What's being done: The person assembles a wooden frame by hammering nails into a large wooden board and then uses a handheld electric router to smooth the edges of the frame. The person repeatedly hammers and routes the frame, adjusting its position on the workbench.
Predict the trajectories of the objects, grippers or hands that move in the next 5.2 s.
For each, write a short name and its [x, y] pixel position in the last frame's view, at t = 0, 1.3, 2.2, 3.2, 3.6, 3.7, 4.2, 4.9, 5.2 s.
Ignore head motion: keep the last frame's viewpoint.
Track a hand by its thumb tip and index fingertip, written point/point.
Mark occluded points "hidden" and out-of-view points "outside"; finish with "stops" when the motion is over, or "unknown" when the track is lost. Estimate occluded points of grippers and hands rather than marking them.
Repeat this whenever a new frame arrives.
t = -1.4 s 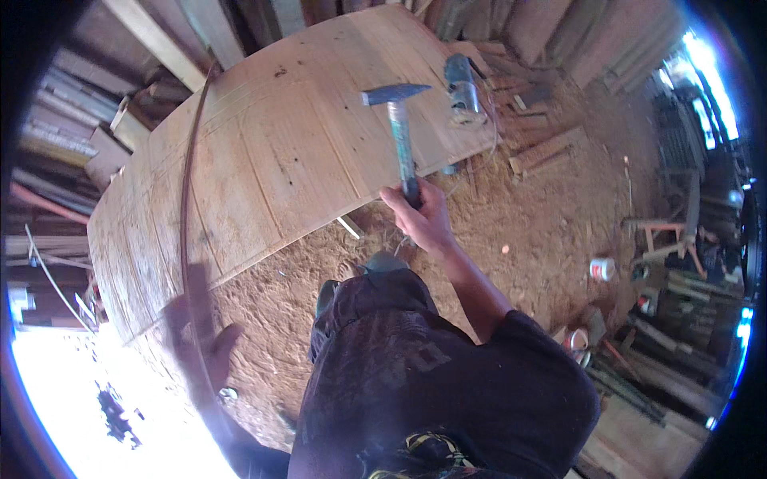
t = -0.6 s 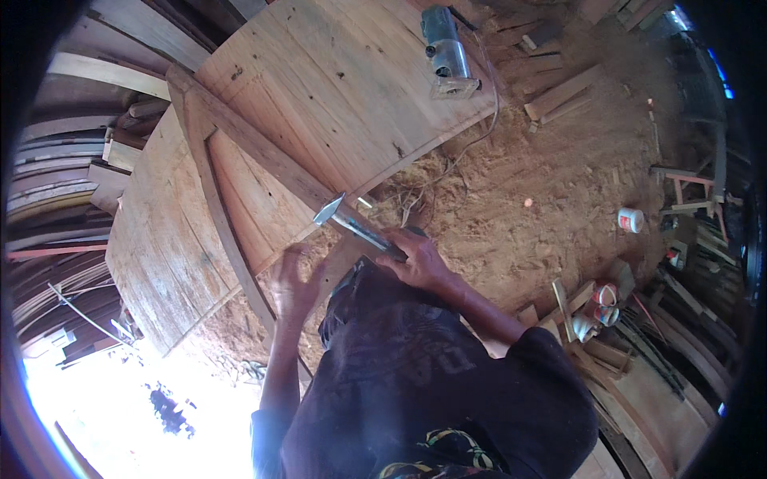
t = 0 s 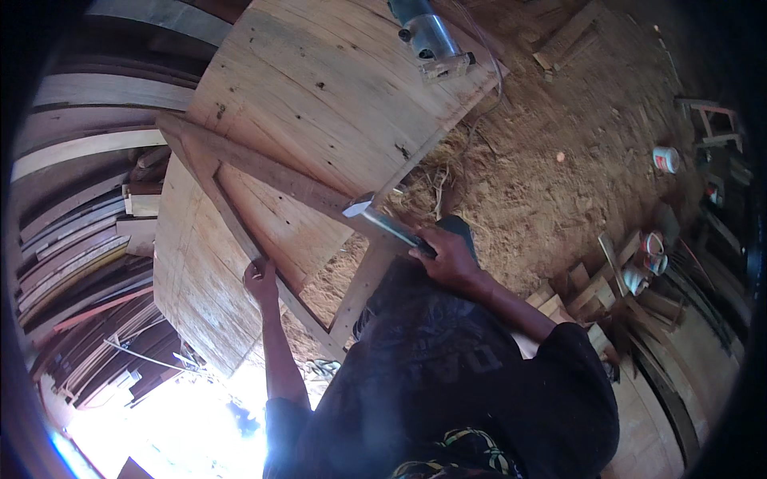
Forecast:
hammer with green and black handle: [386, 224] [461, 166] [454, 169] [466, 174] [466, 175] [468, 174] [376, 80] [274, 43] [274, 41]
triangular wooden frame template: [282, 180] [332, 113] [339, 117] [311, 93] [305, 91] [304, 91] [319, 89] [318, 81] [320, 82]
left hand: [271, 256]/[258, 259] [279, 192]/[257, 189] [275, 194]/[253, 190] [269, 144]/[246, 148] [269, 144]/[245, 146] [270, 143]/[246, 144] [275, 137]/[250, 137] stops
right hand: [413, 251]/[414, 231] [451, 208]/[459, 207] [444, 209]/[453, 206] [451, 211]/[461, 209] [452, 216]/[461, 211] [454, 214]/[463, 209] [392, 129]/[395, 96] [309, 55]/[283, 37] [310, 52]/[284, 35]

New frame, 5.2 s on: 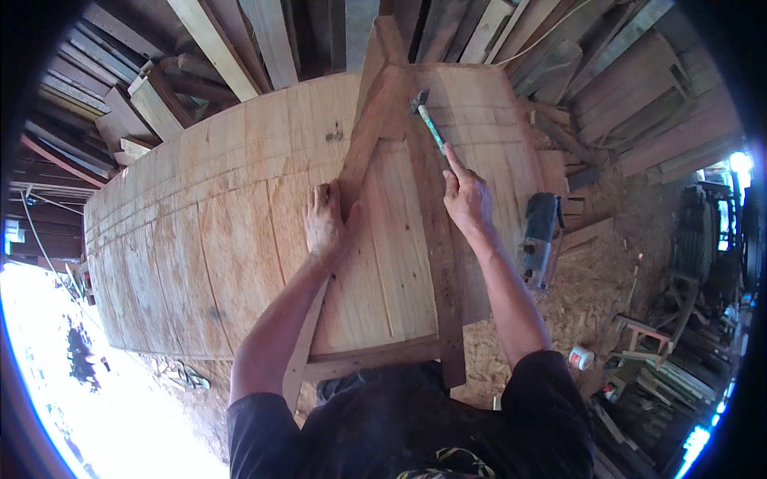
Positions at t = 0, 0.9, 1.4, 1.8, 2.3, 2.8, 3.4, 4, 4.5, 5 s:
hammer with green and black handle: [434, 132] [491, 327] [470, 326] [470, 318] [466, 317] [463, 279] [455, 265] [470, 263] [300, 285] [258, 306]
triangular wooden frame template: [434, 204] [419, 238] [437, 260] [439, 264] [439, 257] [438, 238] stops
left hand: [357, 204]/[331, 180] [348, 211]/[321, 179] [371, 346]/[393, 309] [377, 341]/[399, 309] [377, 339]/[399, 307] [385, 341]/[404, 309] [384, 342]/[405, 310] [383, 341]/[405, 309] [400, 324]/[404, 299] [391, 338]/[411, 304]
right hand: [447, 171]/[449, 141] [477, 355]/[483, 350] [468, 353]/[475, 347] [466, 345]/[473, 343] [467, 343]/[475, 339] [464, 305]/[475, 283] [461, 294]/[468, 270] [463, 297]/[470, 274] [307, 313]/[309, 272] [495, 263]/[519, 247]

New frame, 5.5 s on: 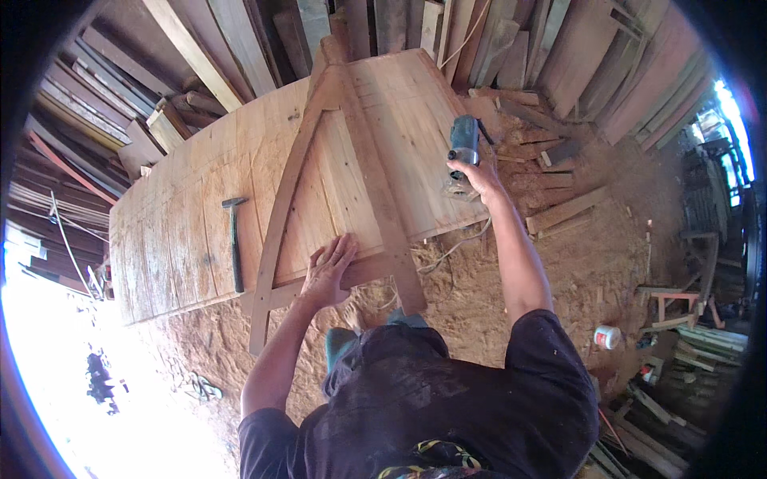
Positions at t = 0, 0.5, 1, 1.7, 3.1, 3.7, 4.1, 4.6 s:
triangular wooden frame template: [369, 165] [369, 165] [369, 165] [369, 165] [382, 202] [381, 196] stops
blue handheld electric router: [464, 150] [448, 228] [464, 280] [454, 306] [476, 239] [452, 246] [456, 237] [451, 224]
left hand: [345, 289]/[351, 245] [421, 181]/[443, 191] [471, 242]/[470, 241] [461, 282]/[453, 272] [363, 159]/[345, 143] [367, 144]/[348, 129] stops
right hand: [445, 164]/[462, 145] [440, 273]/[440, 235] [433, 325]/[442, 286] [430, 340]/[445, 300] [485, 248]/[453, 233] [407, 263]/[439, 222] [408, 251]/[434, 220] [405, 240]/[429, 209]

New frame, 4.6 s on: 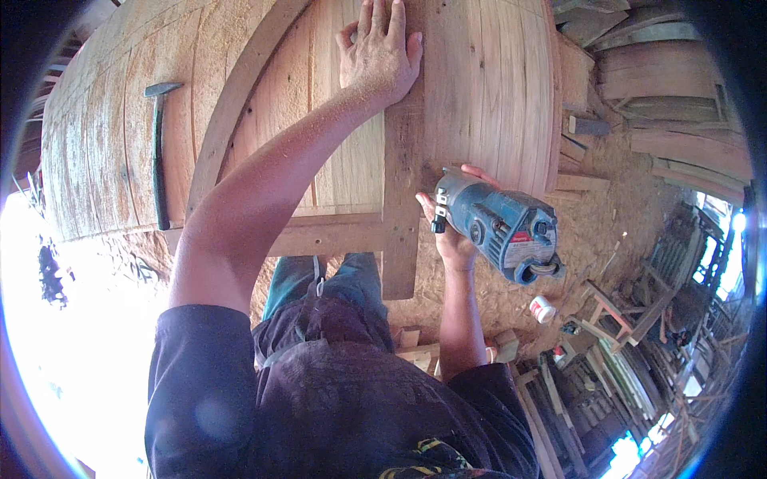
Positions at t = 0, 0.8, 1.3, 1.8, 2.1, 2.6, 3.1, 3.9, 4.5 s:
blue handheld electric router: [497, 225] [508, 184] [518, 158] [528, 119] [531, 103] [528, 74] [533, 38] outside outside
left hand: [413, 35]/[388, 0] [419, 38]/[398, 3] [422, 41]/[401, 5] [423, 41]/[403, 6] [424, 42]/[403, 6] [425, 45]/[403, 9] [425, 48]/[406, 9] [432, 47]/[408, 9] [432, 48]/[408, 10]
right hand: [416, 198]/[467, 168] [424, 161]/[479, 134] [427, 140]/[482, 108] [432, 107]/[485, 82] [435, 94]/[488, 71] [442, 68]/[487, 46] [443, 41]/[487, 20] outside outside

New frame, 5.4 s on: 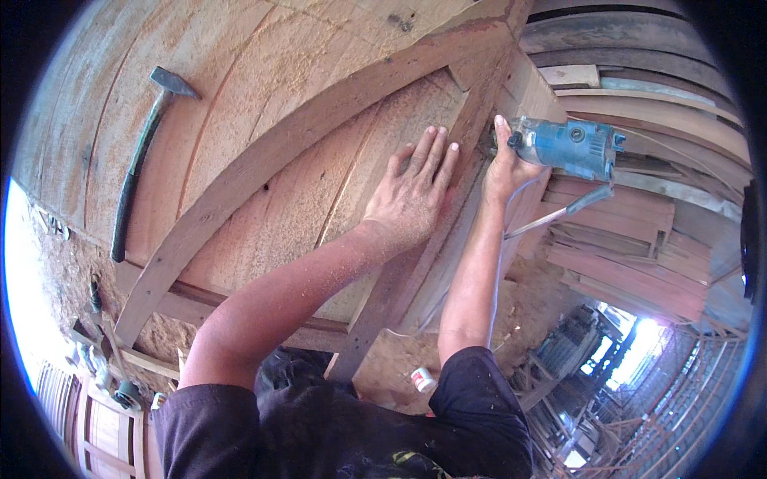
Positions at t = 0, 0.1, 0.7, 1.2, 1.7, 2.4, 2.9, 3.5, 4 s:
blue handheld electric router: [563, 147] [561, 148] [501, 365] [462, 388] [426, 355] [432, 341] [469, 283] [531, 201] [570, 161]
left hand: [448, 192]/[452, 144] [447, 191]/[452, 145] [460, 161]/[464, 114] [466, 215]/[479, 172] [427, 184]/[430, 134] [431, 191]/[436, 145] [428, 196]/[435, 151] [433, 207]/[440, 159] [444, 211]/[447, 162]
right hand: [499, 118]/[535, 122] [499, 120]/[537, 124] [463, 326]/[501, 331] [425, 363]/[458, 353] [372, 335]/[411, 312] [375, 308]/[425, 297] [426, 268]/[458, 242] [467, 172]/[503, 171] [500, 131]/[524, 132]

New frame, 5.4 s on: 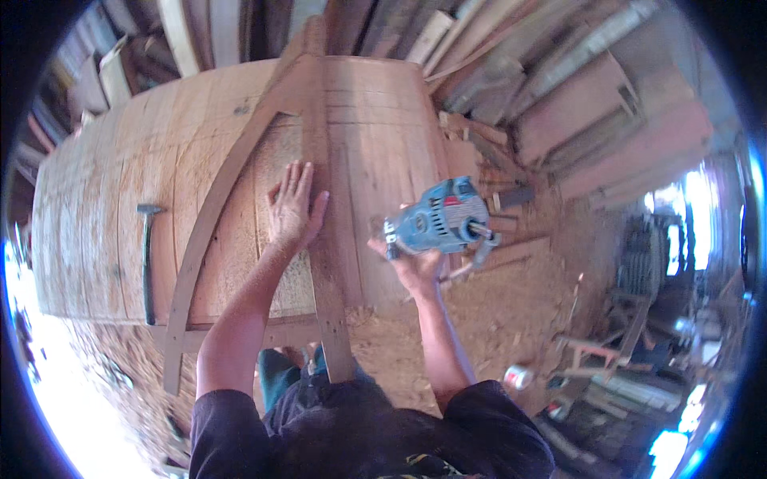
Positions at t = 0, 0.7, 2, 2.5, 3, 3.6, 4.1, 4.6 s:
triangular wooden frame template: [318, 192] [318, 192] [318, 192] [318, 192] [318, 192] [318, 192] [317, 192] [335, 196]
blue handheld electric router: [434, 223] [401, 395] [330, 404] [315, 365] [316, 372] stops
left hand: [320, 195]/[303, 164] [411, 383]/[425, 383] [227, 295]/[250, 252] [154, 238]/[154, 188] [176, 252]/[179, 204] [262, 314]/[280, 269] [292, 320]/[302, 286] [296, 336]/[308, 299]
right hand: [385, 241]/[405, 207] [355, 396]/[385, 357] [302, 405]/[312, 405] [298, 374]/[312, 375] [309, 391]/[322, 387] [372, 365]/[367, 360] [382, 276]/[394, 284] [412, 276]/[417, 280]

